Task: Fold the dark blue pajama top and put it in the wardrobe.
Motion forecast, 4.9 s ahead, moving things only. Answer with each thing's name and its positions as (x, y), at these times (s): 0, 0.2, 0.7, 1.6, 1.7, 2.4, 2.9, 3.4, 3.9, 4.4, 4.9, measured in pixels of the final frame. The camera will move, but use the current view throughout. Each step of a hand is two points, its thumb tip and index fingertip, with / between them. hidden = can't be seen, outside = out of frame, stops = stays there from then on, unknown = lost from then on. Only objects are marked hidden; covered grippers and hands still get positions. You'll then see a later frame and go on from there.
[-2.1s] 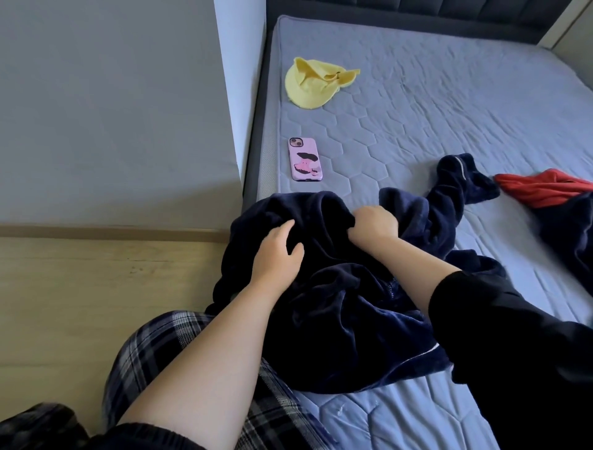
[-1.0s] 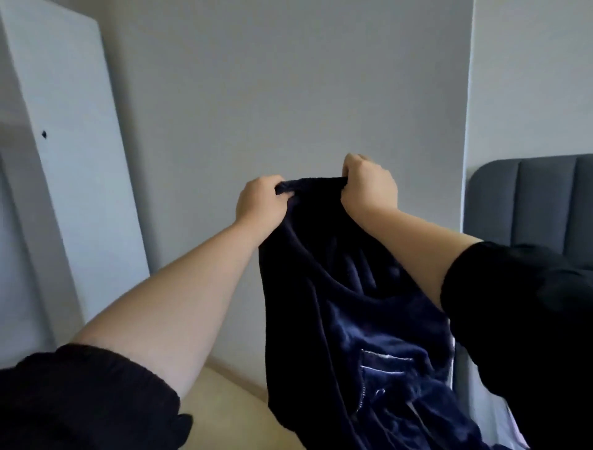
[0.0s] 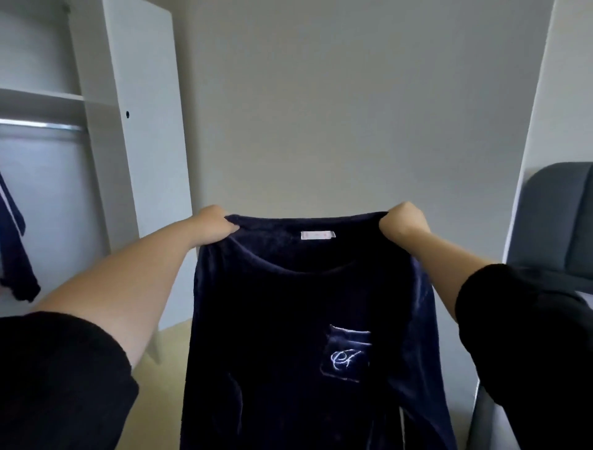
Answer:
dark blue pajama top: (301, 362) (317, 369) (359, 364) outside outside outside outside outside outside outside outside
left hand: (236, 227)/(229, 236) (270, 246)/(265, 250) (279, 220)/(284, 226) (502, 25)/(540, 6) (536, 57)/(557, 30) (539, 388)/(536, 385) outside/(567, 299) outside outside outside outside
right hand: (394, 224)/(391, 230) (400, 225)/(402, 232) (500, 238)/(502, 238) unknown

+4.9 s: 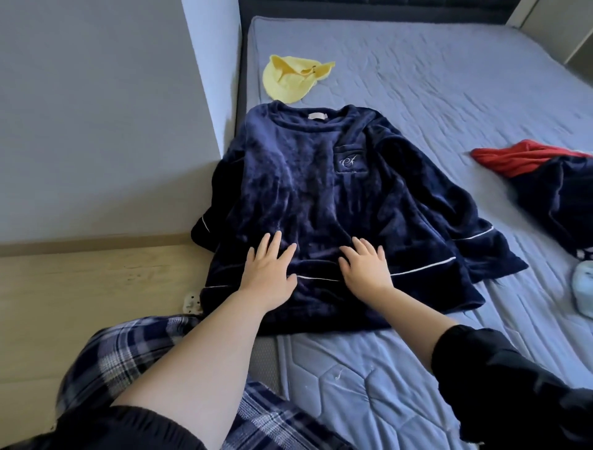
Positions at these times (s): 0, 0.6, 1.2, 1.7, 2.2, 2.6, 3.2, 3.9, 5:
dark blue pajama top: (324, 213) (327, 207) (325, 212) (334, 212) (318, 211) (314, 209) (310, 214) (313, 210) (312, 209)
left hand: (294, 270)/(294, 240) (352, 296)/(373, 279) (373, 312)/(386, 281) (263, 213)/(275, 212) (287, 226)/(293, 219) (270, 219)/(275, 223) (237, 242)/(240, 221) (292, 258)/(292, 234) (245, 250)/(239, 232)
right hand: (341, 256)/(342, 244) (426, 257)/(436, 261) (489, 245)/(493, 254) (314, 193)/(313, 180) (333, 201)/(326, 217) (323, 229)/(319, 231) (321, 219)/(315, 229) (344, 202)/(345, 213) (313, 239)/(313, 250)

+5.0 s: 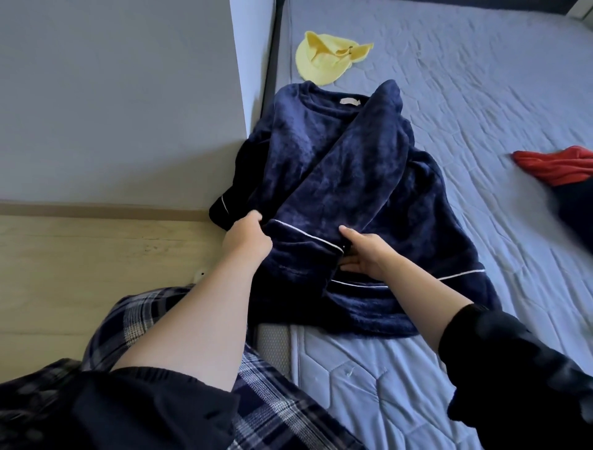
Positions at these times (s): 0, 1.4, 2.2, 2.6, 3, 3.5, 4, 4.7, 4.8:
dark blue pajama top: (338, 199) (341, 208) (344, 202) (337, 205) (339, 204) (342, 202) (334, 194) (316, 191) (329, 199)
left hand: (265, 235)/(260, 216) (363, 192)/(358, 168) (361, 199)/(352, 171) (326, 196)/(315, 170) (260, 197)/(264, 185) (235, 168)/(247, 178) (210, 149)/(211, 146) (276, 148)/(279, 153) (290, 196)/(291, 200)
right hand: (336, 231)/(334, 242) (406, 170)/(392, 161) (402, 159)/(416, 140) (350, 184)/(355, 162) (306, 156)/(317, 137) (297, 182)/(307, 161) (296, 179)/(304, 163) (315, 138)/(304, 137) (357, 126)/(343, 128)

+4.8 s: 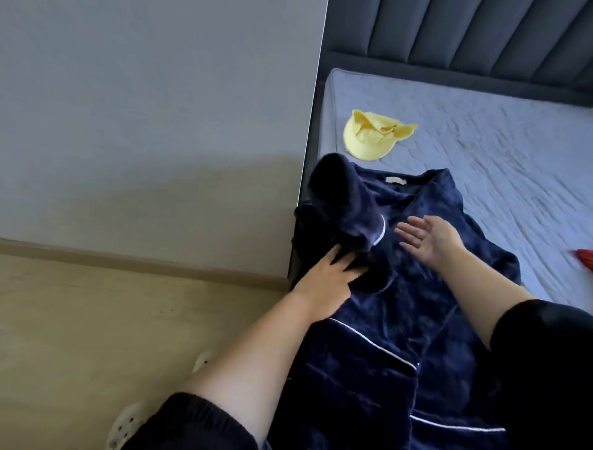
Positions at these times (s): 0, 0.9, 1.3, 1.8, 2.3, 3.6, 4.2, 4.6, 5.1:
dark blue pajama top: (389, 297) (405, 311) (402, 303) (406, 306) (397, 299) (410, 308) (401, 303) stops
left hand: (343, 288)/(343, 291) (337, 252)/(332, 255) (319, 249)/(332, 242) (338, 261)/(349, 257) (316, 236)/(316, 217) (438, 319)/(448, 320) (408, 329)/(404, 323) (329, 287)/(336, 280) (294, 314)/(274, 317)
right hand: (422, 218)/(408, 219) (466, 295)/(475, 290) (373, 245)/(385, 236) (427, 251)/(424, 246) (395, 223)/(401, 237) (489, 335)/(487, 335) (453, 313)/(461, 315) (415, 292)/(411, 265) (331, 297)/(335, 268)

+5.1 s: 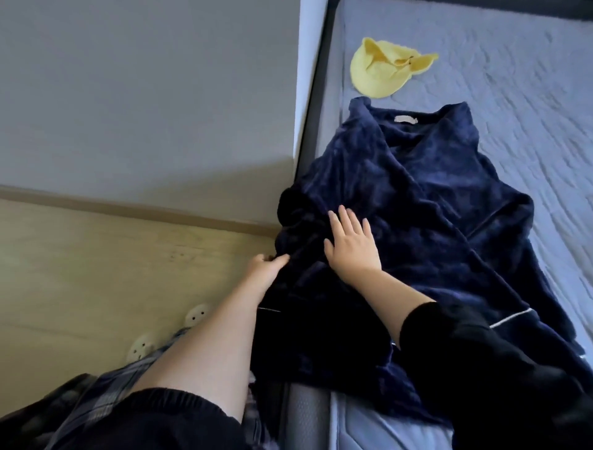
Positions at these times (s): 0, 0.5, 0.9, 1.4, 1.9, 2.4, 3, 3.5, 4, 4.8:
dark blue pajama top: (403, 251) (398, 255) (399, 255) (402, 257) (397, 257) (388, 246) (388, 246) (381, 230) (414, 244) (399, 279)
left hand: (289, 255)/(272, 258) (272, 268)/(265, 286) (248, 304)/(251, 301) (304, 212)/(312, 224) (305, 203)/(300, 210) (379, 195)/(374, 172) (365, 143)/(346, 121) (359, 125)/(351, 125) (326, 152)/(340, 142) (332, 221)/(322, 217)
right hand: (326, 239)/(333, 211) (327, 237)/(333, 208) (329, 239)/(333, 210) (357, 201)/(358, 193) (377, 202)/(386, 182) (411, 192)/(428, 175) (434, 154)/(456, 141) (459, 138)/(462, 142) (516, 172)/(526, 164) (489, 255)/(481, 250)

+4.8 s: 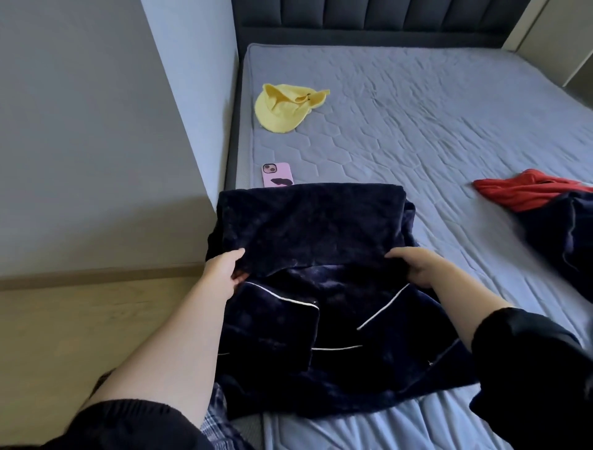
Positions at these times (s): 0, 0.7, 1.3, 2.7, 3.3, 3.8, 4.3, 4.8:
dark blue pajama top: (324, 288) (314, 289) (314, 289) (320, 258) (329, 233) (333, 219) (322, 247) (315, 244)
left hand: (247, 250)/(240, 248) (288, 234)/(285, 210) (279, 212)/(272, 193) (249, 168)/(250, 167) (254, 132)/(262, 121) (244, 186)/(261, 174) (238, 278)/(249, 263) (312, 241)/(313, 213)
right hand: (384, 251)/(381, 248) (330, 230)/(332, 205) (312, 210)/(316, 191) (367, 163)/(361, 162) (414, 133)/(406, 121) (403, 184)/(397, 164) (393, 289)/(379, 272) (341, 208)/(338, 203)

